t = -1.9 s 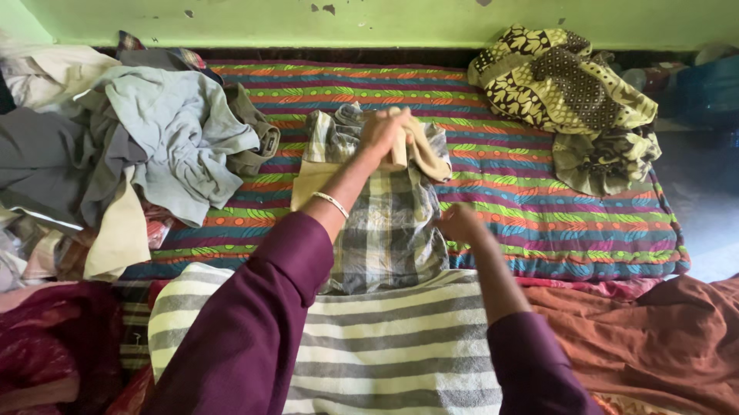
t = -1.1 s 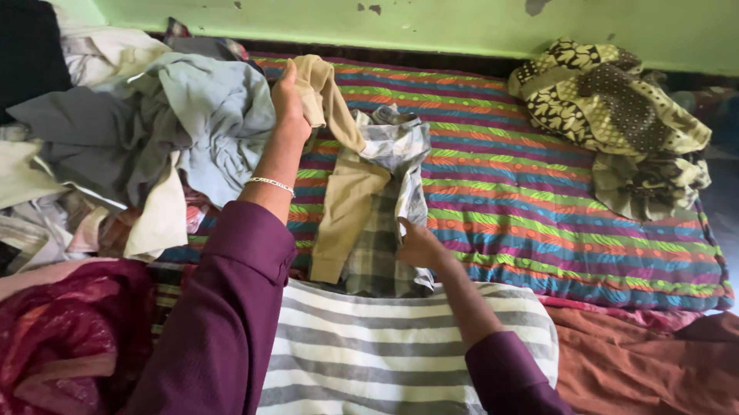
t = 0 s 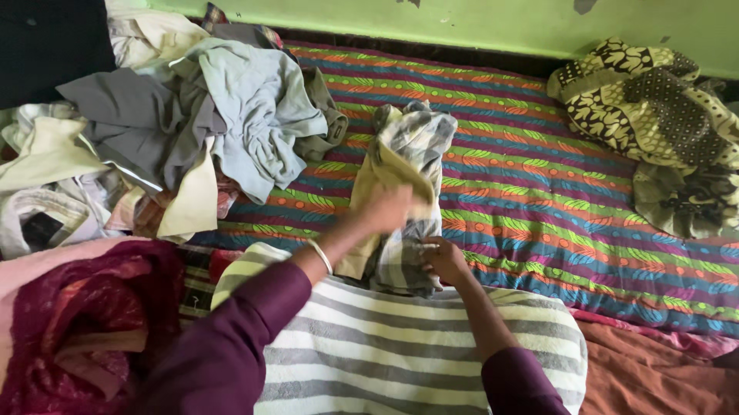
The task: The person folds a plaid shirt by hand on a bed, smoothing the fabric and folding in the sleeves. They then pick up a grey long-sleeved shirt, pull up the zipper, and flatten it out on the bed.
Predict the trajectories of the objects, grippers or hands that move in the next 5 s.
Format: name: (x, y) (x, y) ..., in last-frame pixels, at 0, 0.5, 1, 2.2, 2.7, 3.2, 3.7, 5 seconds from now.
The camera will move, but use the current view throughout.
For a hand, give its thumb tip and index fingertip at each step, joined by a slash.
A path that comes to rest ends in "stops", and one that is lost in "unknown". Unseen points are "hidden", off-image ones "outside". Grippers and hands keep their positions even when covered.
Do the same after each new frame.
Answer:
plaid shirt with tan sleeves: (400, 198) (397, 194) (403, 190) (403, 211) (372, 233) (370, 228) (369, 212) (408, 210)
left hand: (400, 213)/(418, 207) (378, 234)/(353, 195) (372, 213)/(371, 209) (365, 173)/(366, 172) (382, 135)/(384, 122) (392, 109)/(379, 109) (387, 94)/(377, 96) (400, 167)/(405, 153)
right hand: (423, 256)/(423, 242) (410, 245)/(441, 234) (419, 245)/(414, 248) (432, 211)/(461, 189) (416, 149)/(410, 125) (426, 126)/(419, 125) (410, 120)/(430, 107) (446, 223)/(449, 203)

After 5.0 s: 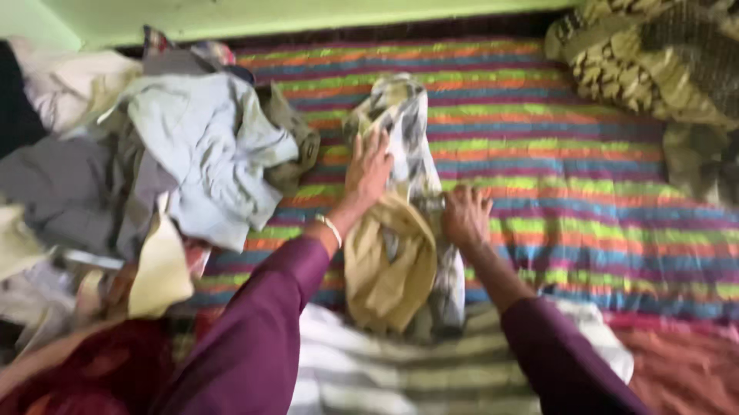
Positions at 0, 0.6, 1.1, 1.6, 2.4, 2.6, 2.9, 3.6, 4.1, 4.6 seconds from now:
plaid shirt with tan sleeves: (402, 207) (405, 198) (401, 204) (399, 202) (397, 192) (398, 194) (399, 197) (399, 195) (396, 197) (394, 200)
left hand: (385, 163)/(388, 148) (401, 166)/(395, 154) (395, 145)/(384, 132) (358, 128)/(351, 123) (388, 186)/(378, 192) (380, 180)/(382, 203) (393, 182)/(385, 177) (360, 168)/(343, 162) (350, 152)/(352, 160) (361, 142)/(363, 144)
right hand: (444, 214)/(444, 192) (451, 239)/(459, 222) (428, 183)/(439, 172) (452, 173)/(457, 174) (414, 222)/(421, 217) (423, 201)/(403, 208) (418, 208)/(393, 219) (420, 269)/(413, 250) (388, 167)/(390, 161) (388, 127)/(396, 139)

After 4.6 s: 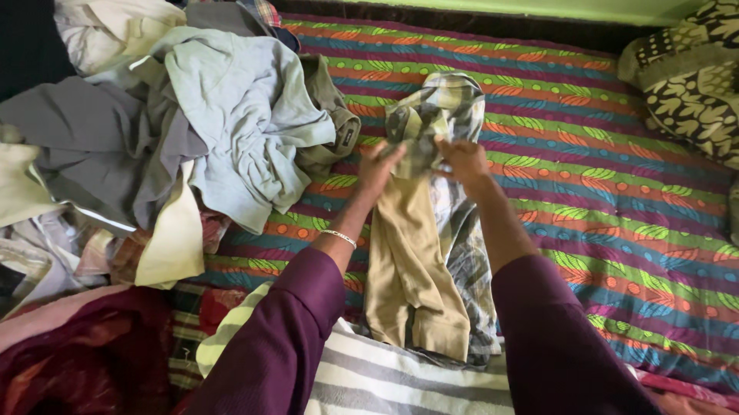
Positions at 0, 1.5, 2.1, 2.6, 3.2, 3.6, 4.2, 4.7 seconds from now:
left hand: (407, 154)/(406, 154) (425, 238)/(384, 210) (415, 256)/(408, 229) (416, 280)/(407, 279) (406, 285)/(381, 272) (399, 266)/(408, 266) (413, 334)/(420, 281) (407, 279)/(419, 268)
right hand: (437, 142)/(442, 156) (429, 287)/(436, 273) (445, 294)/(476, 263) (452, 303)/(473, 271) (419, 338)/(429, 300) (433, 340)/(434, 282) (470, 318)/(447, 295) (458, 342)/(464, 281)

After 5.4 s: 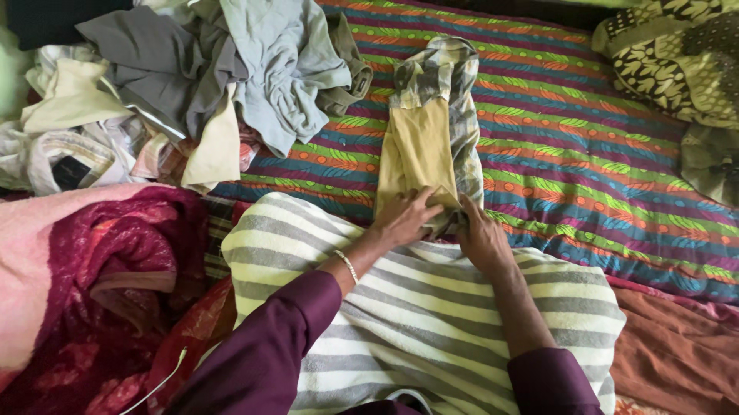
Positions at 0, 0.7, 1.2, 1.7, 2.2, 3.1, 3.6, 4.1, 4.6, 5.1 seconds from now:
plaid shirt with tan sleeves: (431, 141) (432, 136) (431, 142) (433, 140) (435, 143) (435, 176) (422, 179) (423, 169) stops
left hand: (423, 224)/(444, 203) (444, 231)/(445, 205) (441, 252)/(437, 228) (431, 234)/(443, 208) (416, 263)/(433, 229) (399, 225)/(408, 215) (395, 188)/(405, 180) (395, 174)/(388, 147) (390, 173)/(383, 163) (424, 171)/(420, 166)
right hand: (460, 228)/(464, 193) (466, 219)/(469, 195) (455, 253)/(463, 210) (452, 256)/(446, 220) (446, 248)/(439, 224) (447, 249)/(441, 209) (446, 199)/(440, 175) (446, 181)/(450, 161) (426, 204)/(434, 190) (435, 202)/(453, 179)

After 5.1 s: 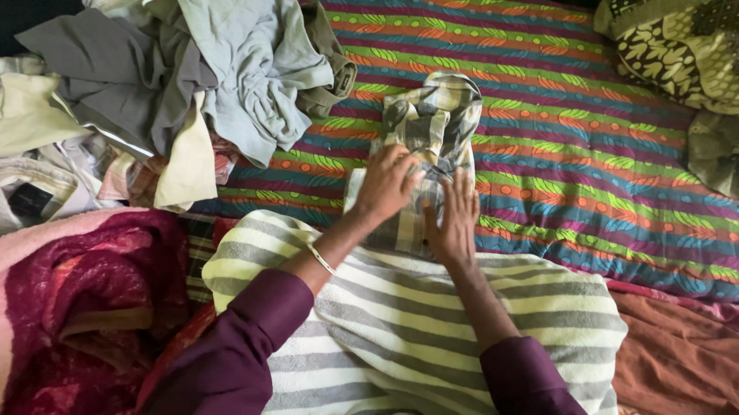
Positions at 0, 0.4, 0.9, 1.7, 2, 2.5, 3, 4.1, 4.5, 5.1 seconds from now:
plaid shirt with tan sleeves: (423, 168) (427, 157) (427, 159) (430, 160) (431, 160) (429, 166) (427, 215) (433, 189) (432, 190) (430, 198)
left hand: (418, 171)/(413, 166) (432, 210)/(431, 171) (414, 183)/(389, 147) (399, 193)/(382, 167) (397, 197)/(391, 161) (406, 189)/(403, 170) (393, 203)/(396, 217) (385, 148)/(358, 137) (401, 185)/(390, 186) (379, 185)/(370, 158)
right hand: (431, 204)/(449, 178) (419, 216)/(444, 186) (428, 206)/(458, 181) (410, 235)/(416, 199) (419, 253)/(410, 203) (428, 235)/(415, 203) (441, 240)/(432, 216) (469, 195)/(481, 191) (467, 200)/(492, 193) (467, 198)/(467, 210)

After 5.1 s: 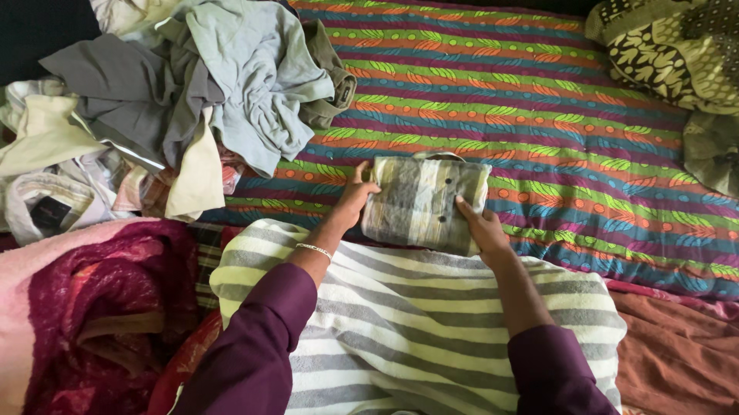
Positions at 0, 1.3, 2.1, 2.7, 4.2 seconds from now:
plaid shirt with tan sleeves: (425, 203) (433, 213) (418, 215) (423, 218) (421, 213)
left hand: (376, 192)/(366, 167) (393, 196)/(381, 196) (409, 205)/(384, 155) (389, 190)/(396, 187) (378, 163)/(383, 143)
right hand: (460, 201)/(461, 213) (464, 204)/(496, 193) (451, 196)/(463, 182) (468, 193)/(473, 190) (468, 199)/(470, 196)

